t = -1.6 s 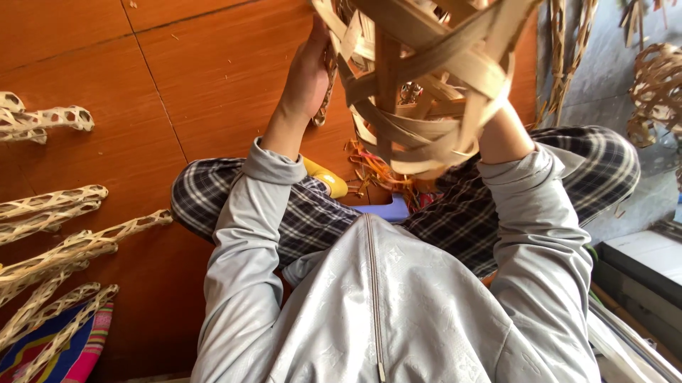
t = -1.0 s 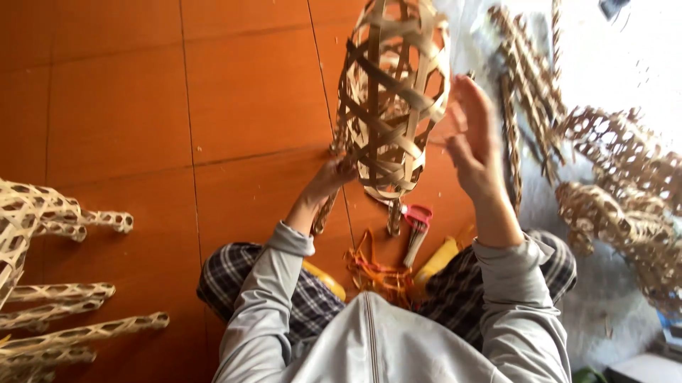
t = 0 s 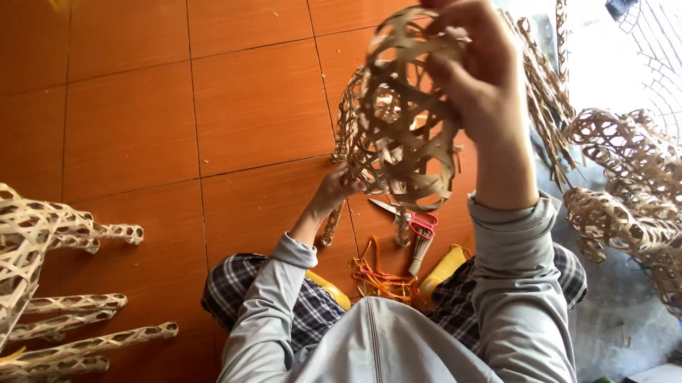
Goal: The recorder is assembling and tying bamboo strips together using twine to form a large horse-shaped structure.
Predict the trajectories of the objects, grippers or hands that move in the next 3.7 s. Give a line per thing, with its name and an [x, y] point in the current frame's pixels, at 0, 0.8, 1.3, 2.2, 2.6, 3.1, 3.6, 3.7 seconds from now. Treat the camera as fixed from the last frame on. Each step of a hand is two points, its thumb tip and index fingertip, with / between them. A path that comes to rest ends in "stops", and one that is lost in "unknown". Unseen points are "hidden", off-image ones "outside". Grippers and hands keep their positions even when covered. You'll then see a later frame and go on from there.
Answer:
woven bamboo horse frame: [392, 117] [375, 110] [346, 110] [349, 137] [354, 156] [361, 136] [340, 114] [353, 136]
red-handled scissors: [411, 218] [411, 218] [409, 217] [459, 141] [450, 114] [487, 114] [436, 203] [428, 218]
left hand: [360, 184]/[366, 165] [343, 173]/[347, 167] [319, 177]/[328, 170] [300, 185]/[309, 171] [315, 183]/[325, 172] [320, 172]/[334, 158] [332, 158]/[338, 154] [337, 163]/[337, 166]
right hand: [435, 56]/[439, 30] [462, 99]/[454, 91] [414, 231]/[412, 217] [433, 151]/[452, 128] [442, 126]/[453, 84] [479, 92]/[482, 95] [417, 193]/[421, 190] [404, 172]/[404, 166]

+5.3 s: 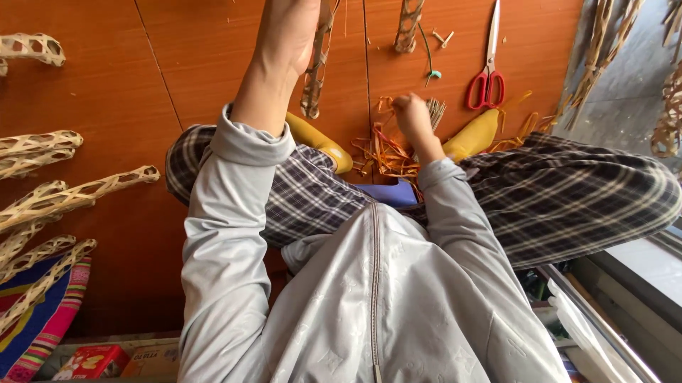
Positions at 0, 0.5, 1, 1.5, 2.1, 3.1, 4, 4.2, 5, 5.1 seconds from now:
orange twine strip: hidden [382, 108] [387, 98] [397, 65] [412, 56] [394, 45] [408, 20] [410, 36] [400, 65] [400, 61]
right hand: [396, 101]/[394, 99] [381, 116]/[381, 115] [384, 68]/[391, 70] [415, 65]/[410, 42] [452, 55]/[446, 45] [406, 50]/[405, 40] [418, 44]/[414, 17] [413, 48]/[412, 24] [399, 80]/[409, 69] [406, 70]/[414, 58]

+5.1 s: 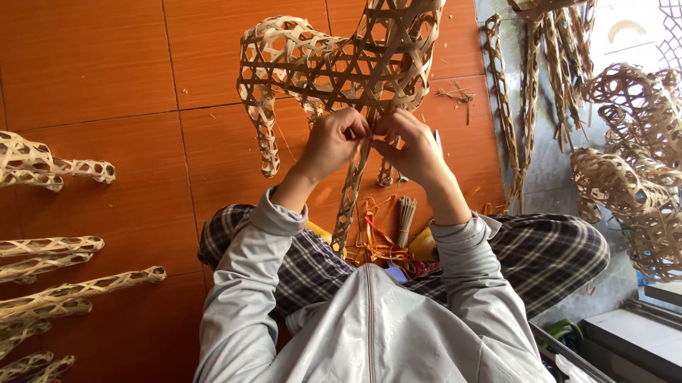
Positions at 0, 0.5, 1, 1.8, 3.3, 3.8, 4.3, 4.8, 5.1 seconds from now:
woven bamboo horse frame: [360, 66] [362, 66] [366, 76] [376, 69] [385, 78] [388, 79] [390, 80] [384, 94] [377, 93]
orange twine strip: [370, 136] [369, 131] [348, 141] [381, 135] [381, 130] [381, 137] [389, 134] [371, 171] [363, 179]
left hand: [368, 135]/[363, 135] [361, 132]/[364, 126] [374, 135]/[367, 146] [387, 134]/[380, 130] [377, 136]/[371, 113] [377, 139]/[374, 135] [371, 148]/[370, 149] [378, 165]/[368, 161] [374, 163]/[365, 160]
right hand: [374, 139]/[378, 130] [377, 137]/[374, 125] [401, 131]/[405, 127] [393, 148]/[398, 148] [385, 144]/[383, 141] [387, 137]/[383, 137] [403, 127]/[411, 125] [355, 204]/[360, 181] [361, 221]/[349, 200]

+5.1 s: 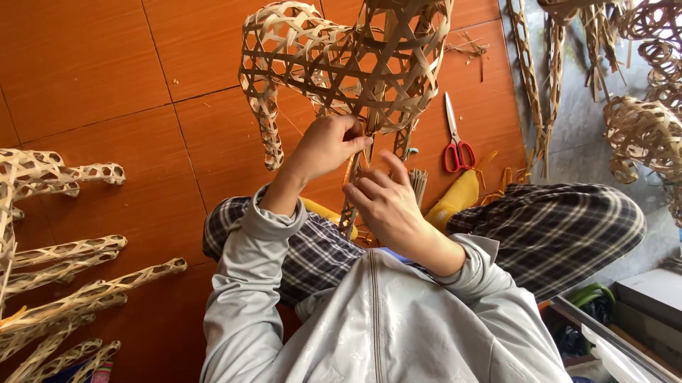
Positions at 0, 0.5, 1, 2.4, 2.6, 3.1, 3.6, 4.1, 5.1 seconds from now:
woven bamboo horse frame: [364, 62] [355, 59] [358, 69] outside outside outside stops
red-handled scissors: [455, 140] [455, 140] [455, 140] [440, 140] [445, 145] [420, 108] [470, 132] [391, 139] [439, 150]
orange twine strip: [360, 160] [358, 178] [354, 135] [321, 149] [319, 154] [332, 150] [333, 148] [322, 156] [329, 161]
left hand: [371, 140]/[361, 138] [361, 126]/[353, 129] [350, 86]/[344, 88] [339, 95]/[343, 89] [343, 98]/[345, 93] [354, 92]/[349, 94] [353, 94]/[350, 92] [347, 86]/[348, 101] [327, 98]/[325, 102]
right hand: [361, 206]/[346, 185] [355, 193]/[371, 184] [351, 133]/[359, 121] [434, 149]/[449, 142] [436, 137]/[447, 138] [408, 107]/[409, 89] [431, 124]/[434, 113] [396, 149]/[391, 156] [443, 154]/[443, 148]

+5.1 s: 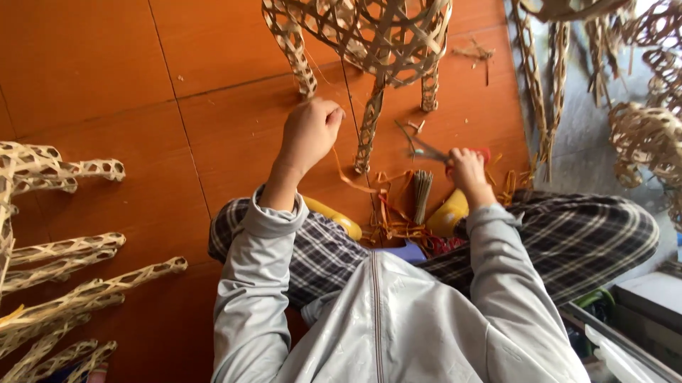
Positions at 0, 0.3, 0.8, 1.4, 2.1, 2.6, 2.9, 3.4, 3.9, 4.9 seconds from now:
woven bamboo horse frame: [378, 23] [378, 23] [362, 32] [340, 44] [339, 23] [321, 48] [338, 35] [347, 20] [350, 19] [352, 27]
orange twine strip: [341, 170] [371, 139] [388, 89] [389, 91] [389, 96] [441, 86] [507, 127] [501, 94] [414, 17] [396, 46]
left hand: [341, 109]/[338, 113] [372, 134]/[370, 135] unknown
right hand: [449, 163]/[449, 156] [392, 147]/[385, 129] [370, 110]/[384, 86] [377, 105]/[389, 99] [375, 115]/[385, 104] [443, 95]/[437, 87] [448, 74]/[446, 37] [442, 31]/[446, 30] [407, 24]/[399, 22] [403, 44]/[408, 48]

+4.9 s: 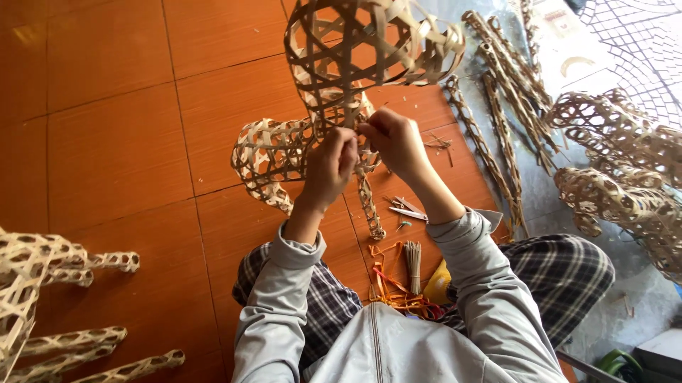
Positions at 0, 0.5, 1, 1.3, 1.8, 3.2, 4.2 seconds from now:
woven bamboo horse frame: [325, 122] [325, 111] [327, 113] [325, 114] [329, 112] [338, 107] [338, 112]
orange twine strip: [357, 130] [325, 142] [322, 155] [344, 161] [349, 136] [356, 126] [354, 125]
left hand: [354, 142]/[353, 141] [355, 144]/[351, 141] [354, 150]/[345, 149] [351, 140]/[351, 135] [352, 137]/[340, 139] [363, 137]/[356, 132] [354, 128]/[352, 117]
right hand: [362, 128]/[366, 130] [359, 147]/[351, 132] [355, 151]/[351, 142] [351, 144]/[349, 126] [354, 139]/[353, 127] [363, 141]/[366, 133] [363, 148]/[357, 131]

